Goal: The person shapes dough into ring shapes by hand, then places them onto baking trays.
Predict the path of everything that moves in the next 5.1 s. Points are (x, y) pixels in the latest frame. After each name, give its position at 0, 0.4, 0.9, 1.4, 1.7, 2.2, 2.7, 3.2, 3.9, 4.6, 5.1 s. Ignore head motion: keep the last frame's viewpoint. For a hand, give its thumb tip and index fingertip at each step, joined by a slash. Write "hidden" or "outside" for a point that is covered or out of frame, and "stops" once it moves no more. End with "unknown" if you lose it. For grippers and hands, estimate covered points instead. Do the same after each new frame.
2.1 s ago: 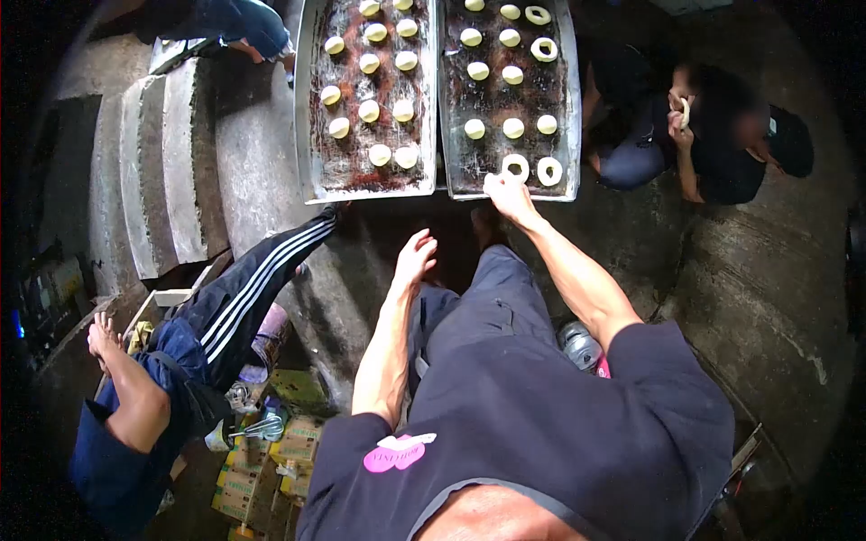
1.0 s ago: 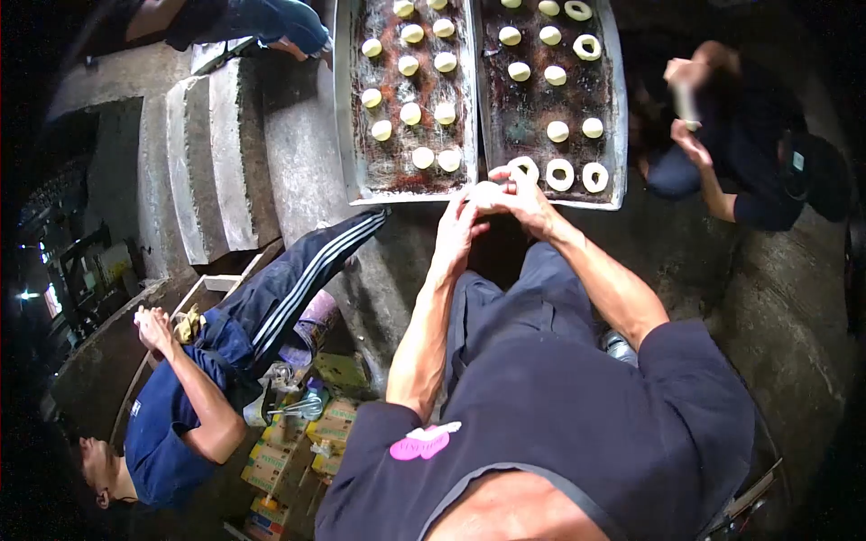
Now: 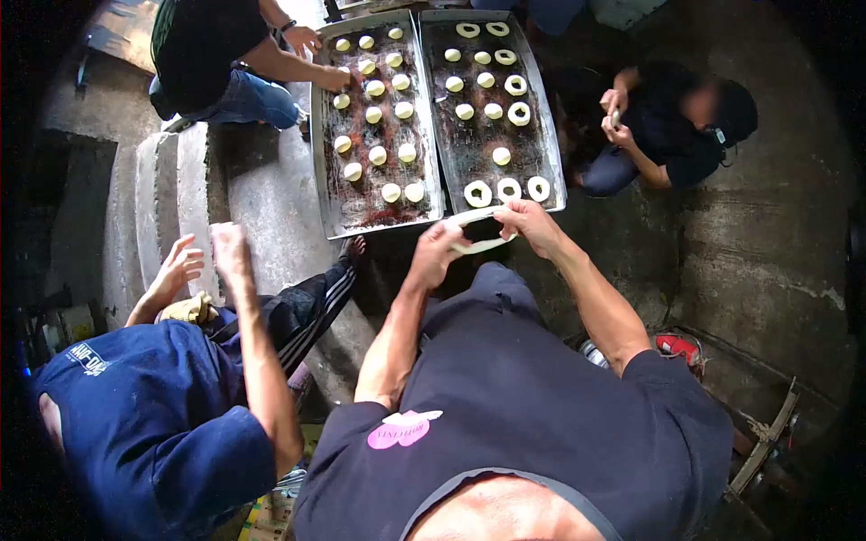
pale dough piece: (479, 230) (472, 154) stops
pale dough piece: (501, 156) (501, 156) (501, 153) (459, 197) (449, 204) (471, 234) (513, 156) (498, 150) stops
pale dough piece: (464, 111) (464, 111) (464, 111) (464, 111) (464, 111) (464, 111) (464, 111) (464, 111) (447, 184) (457, 225) (495, 157)
left hand: (457, 233)/(456, 225) (401, 311)/(396, 309) (444, 300)/(438, 297) (457, 195)/(446, 183) (451, 211)/(430, 186) (451, 240)/(454, 235) (442, 243)/(435, 236) (433, 293)/(429, 293) (438, 181)/(434, 177) (441, 233)/(445, 228) (438, 257)/(432, 250)
right hand: (495, 215)/(496, 221) (478, 136)/(474, 151) (503, 149)/(506, 145) (466, 195)/(458, 189) (455, 206)/(448, 186) (476, 216)/(474, 222) (507, 151)/(511, 162) (506, 139)/(510, 139) (450, 164)/(448, 161) (456, 205)/(452, 195) (482, 154)/(487, 151)

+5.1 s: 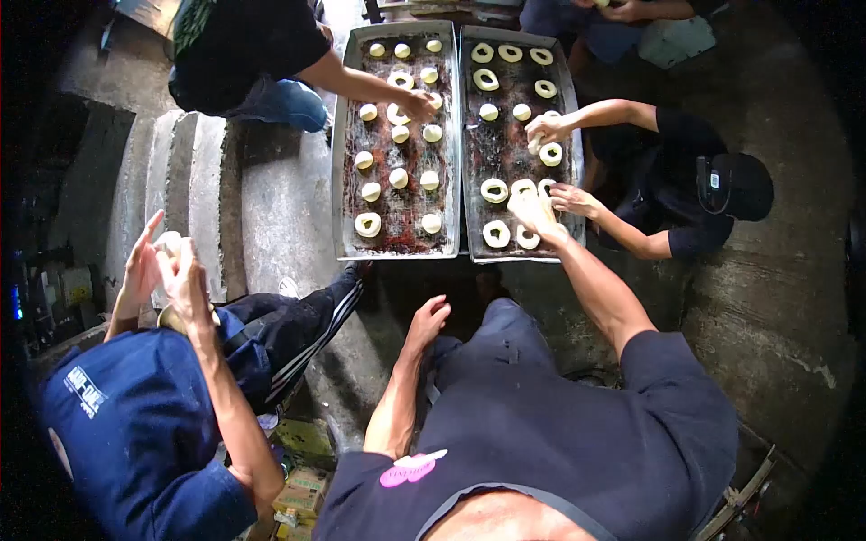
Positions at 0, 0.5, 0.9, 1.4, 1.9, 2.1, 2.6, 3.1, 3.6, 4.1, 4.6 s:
pale dough piece: (521, 206) (488, 146) stops
pale dough piece: (432, 223) (432, 223) (428, 222) (454, 237) (438, 279) (464, 300) (443, 226) (435, 229) stops
pale dough piece: (429, 180) (429, 180) (429, 180) (429, 180) (429, 180) (429, 180) (429, 180) (429, 180) (411, 240) (429, 266) (453, 259)
left hand: (448, 307)/(443, 296) (436, 254)/(430, 249) (437, 214)/(433, 212) (451, 237)/(440, 223) (424, 294)/(421, 256) (449, 308)/(453, 302) (404, 319)/(402, 313) (402, 348)/(400, 345) (397, 243)/(398, 237) (422, 280)/(410, 250) (427, 278)/(431, 275)
right hand: (509, 205)/(515, 201) (497, 133)/(496, 139) (511, 220)/(510, 215) (460, 240)/(462, 218) (461, 283)/(458, 262) (473, 284)/(468, 275) (434, 226)/(437, 230) (434, 208)/(441, 211) (405, 228)/(408, 223) (422, 276)/(421, 252) (449, 254)/(446, 245)

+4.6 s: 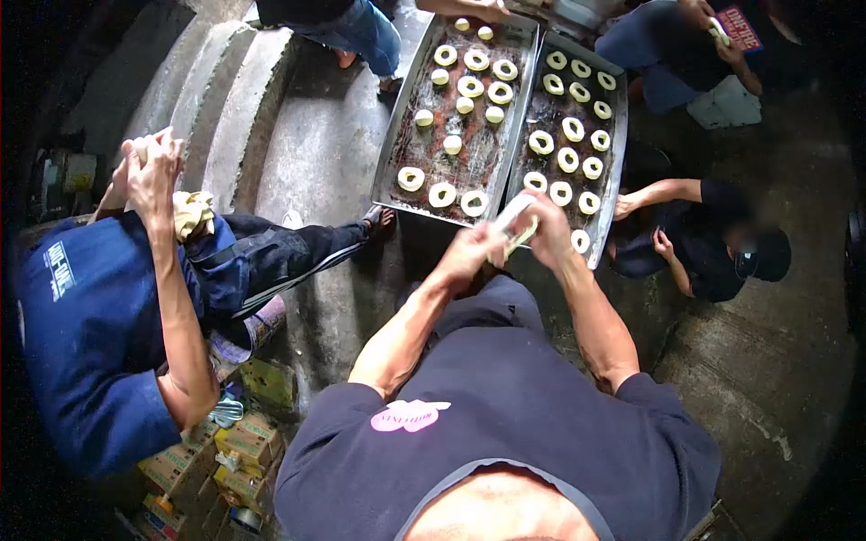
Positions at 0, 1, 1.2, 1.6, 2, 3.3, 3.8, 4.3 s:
pale dough piece: (513, 225) (481, 158) stops
pale dough piece: (410, 179) (413, 177) (433, 188) (438, 213) (405, 185) stops
pale dough piece: hidden hidden hidden hidden (425, 140) (426, 140) (426, 166) (413, 140)
left hand: (494, 231)/(498, 230) (429, 165)/(424, 162) (431, 182)/(426, 178) (422, 200)/(421, 196) (415, 119)/(421, 121) (422, 143)/(418, 139) (411, 161)/(408, 161) (404, 147)/(392, 141)
right hand: (522, 216)/(519, 208) (467, 167)/(466, 162) (441, 185)/(439, 174) (456, 194)/(456, 199) (415, 175)/(416, 176) (445, 155)/(449, 141) (444, 157)/(445, 158) (444, 132)/(445, 124)

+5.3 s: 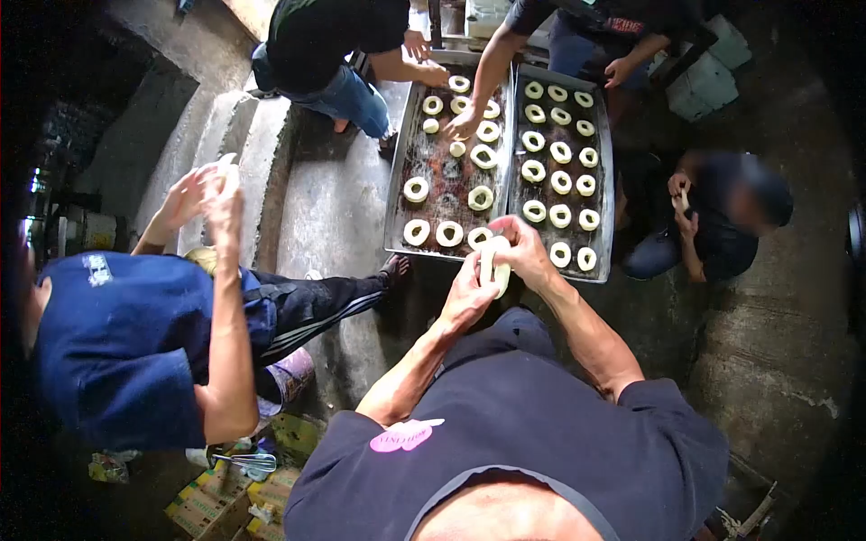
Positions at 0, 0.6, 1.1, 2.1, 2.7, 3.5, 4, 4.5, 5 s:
pale dough piece: (494, 264) (522, 261) (485, 191) (468, 166) (468, 166) (468, 166) (468, 166) hidden hidden
left hand: (492, 274)/(486, 240) (501, 266)/(506, 268) (444, 314)/(437, 306) (442, 348)/(441, 351) (417, 323)/(417, 324) (459, 320)/(456, 323) (480, 306)/(480, 309) (452, 336)/(452, 337) (497, 298)/(493, 308)
right hand: (490, 254)/(489, 231) (526, 246)/(523, 249) (477, 203)/(480, 205) (490, 213)/(487, 211) (582, 328)/(580, 326) (604, 278)/(601, 276) (591, 266)/(586, 262) (515, 119)/(512, 115) (592, 242)/(594, 238)

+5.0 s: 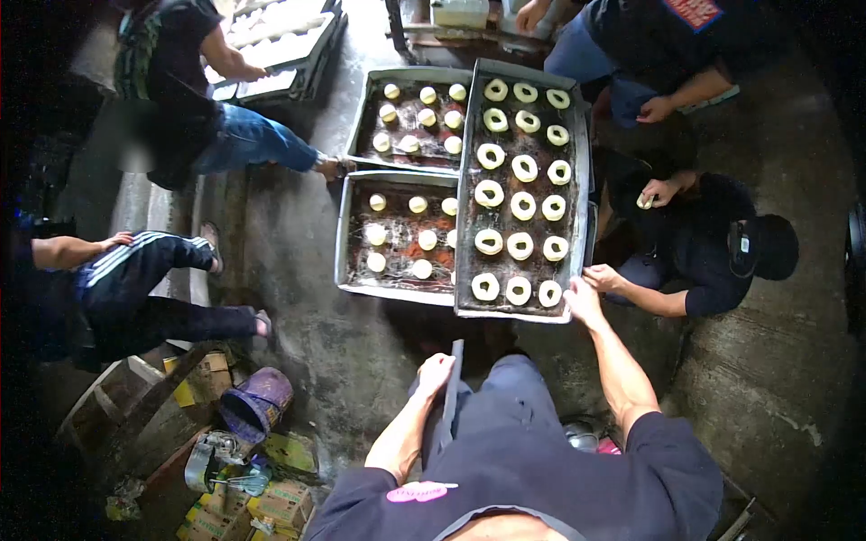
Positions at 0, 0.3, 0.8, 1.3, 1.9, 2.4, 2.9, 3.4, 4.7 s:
metal baking tray: (524, 189) (522, 188) (454, 176) (395, 172) (403, 170) (403, 170) (403, 170) hidden hidden
pale dough piece: hidden hidden (530, 273) (530, 273) (536, 281) (498, 307) (429, 334) (444, 346) (531, 279)
left hand: (453, 357)/(450, 364) (502, 314)/(503, 324) (392, 283)/(395, 289) (325, 264)/(329, 273) (468, 339)/(469, 342) (494, 310)/(485, 280) (413, 349)/(423, 321) (429, 353)/(438, 348) (379, 255)/(377, 258)
right hand: (565, 289)/(568, 283) (575, 237)/(588, 235) (498, 231)/(505, 234) (443, 257)/(433, 257) (525, 281)/(530, 278) (497, 321)/(500, 297) (444, 341)/(446, 325) (465, 368)/(458, 369) (522, 332)/(524, 328)

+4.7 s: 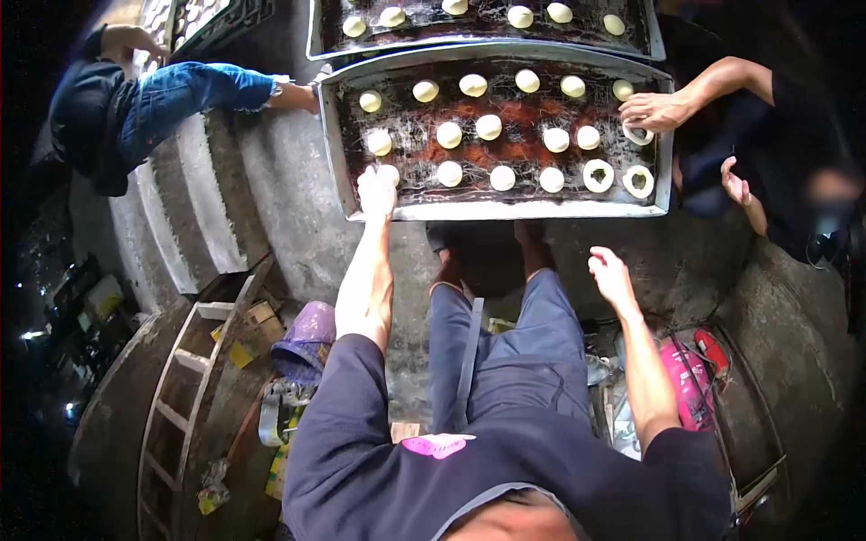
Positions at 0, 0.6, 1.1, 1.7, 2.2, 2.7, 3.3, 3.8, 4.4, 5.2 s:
pale dough piece: (384, 176) (420, 281) (410, 330) (409, 362) (367, 195) (383, 183) stops
pale dough piece: (379, 142) (379, 142) (379, 142) (379, 142) (379, 142) (374, 145) (374, 326) (410, 485) (331, 184) (305, 237)
pale dough piece: (371, 101) (371, 101) (371, 101) (371, 101) (371, 101) (371, 101) (371, 101) (371, 101) (371, 101) (341, 155)
left hand: (385, 175)/(384, 178) (397, 326)/(381, 280) (370, 449)/(364, 396) (352, 398)/(372, 393) (377, 352)/(377, 343) (380, 350)/(383, 343) (383, 322)/(369, 282) (406, 474)/(421, 448) (360, 335)/(362, 325) (350, 311)/(354, 301)
right hand: (592, 259)/(593, 250) (400, 347)/(392, 310) (431, 395)/(430, 370) (426, 420)/(432, 411) (359, 178)/(362, 195) (374, 147)/(387, 133) (388, 332)/(390, 301) (426, 425)/(425, 397) (343, 175)/(356, 176) (336, 163)/(346, 149)

